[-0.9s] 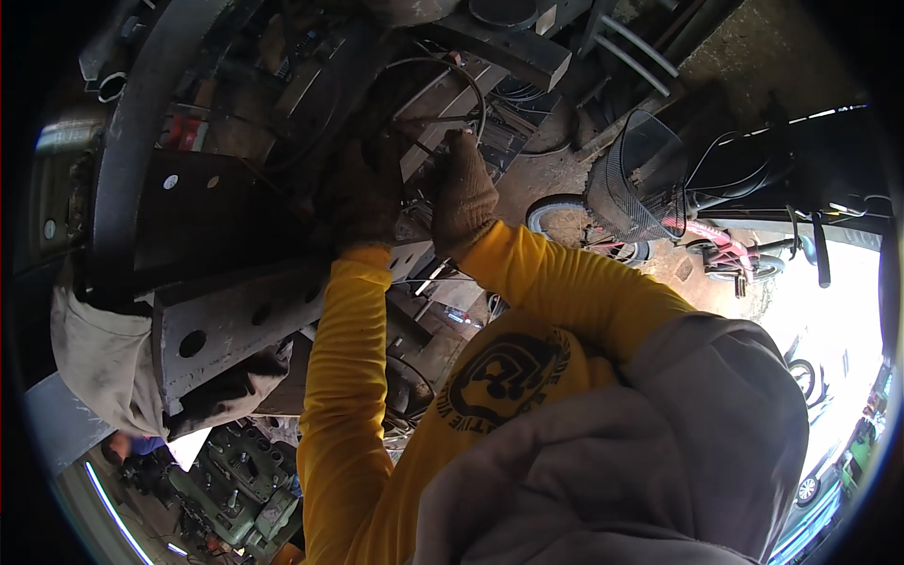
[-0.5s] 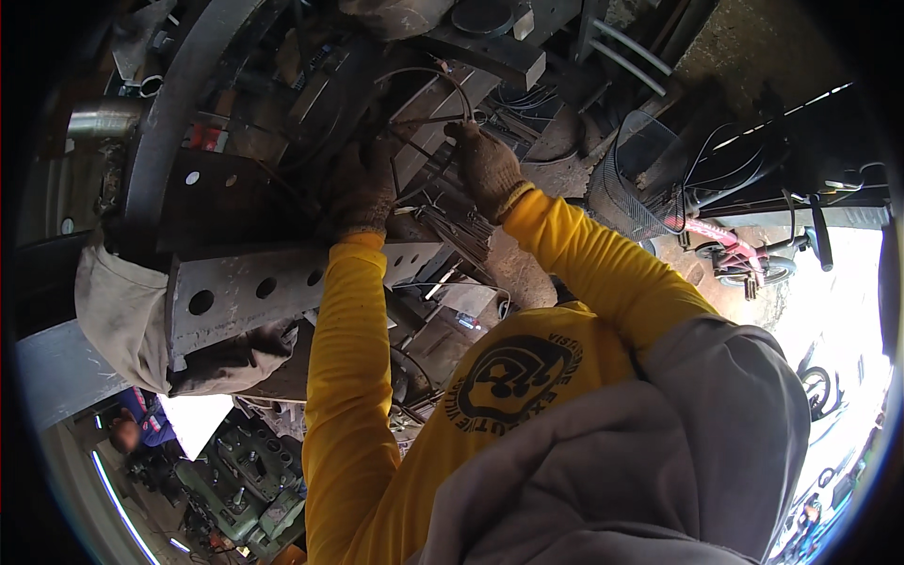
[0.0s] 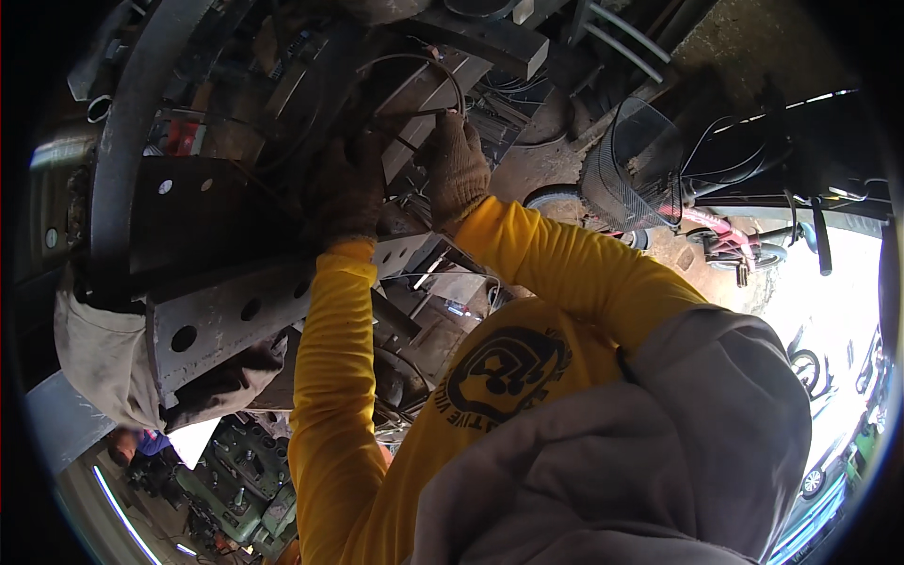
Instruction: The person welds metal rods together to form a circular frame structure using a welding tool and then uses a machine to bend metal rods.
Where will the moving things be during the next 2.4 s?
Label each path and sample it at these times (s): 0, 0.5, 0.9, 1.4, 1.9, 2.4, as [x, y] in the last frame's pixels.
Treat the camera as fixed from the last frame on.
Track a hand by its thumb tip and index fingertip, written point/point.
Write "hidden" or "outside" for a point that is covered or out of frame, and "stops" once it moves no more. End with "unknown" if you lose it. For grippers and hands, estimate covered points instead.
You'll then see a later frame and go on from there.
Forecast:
curved metal rod: [444, 71] [438, 68] [447, 74] [439, 122] [478, 217] [504, 104]
left hand: [370, 138]/[347, 139] [357, 144]/[348, 139] [372, 136]/[349, 138] [474, 150]/[441, 135] [479, 220]/[468, 177] [534, 216]/[520, 187]
right hand: [448, 115]/[438, 125] [429, 143]/[436, 128] [437, 121]/[433, 128] [427, 211]/[431, 174] [497, 235]/[483, 209] [496, 150]/[489, 134]

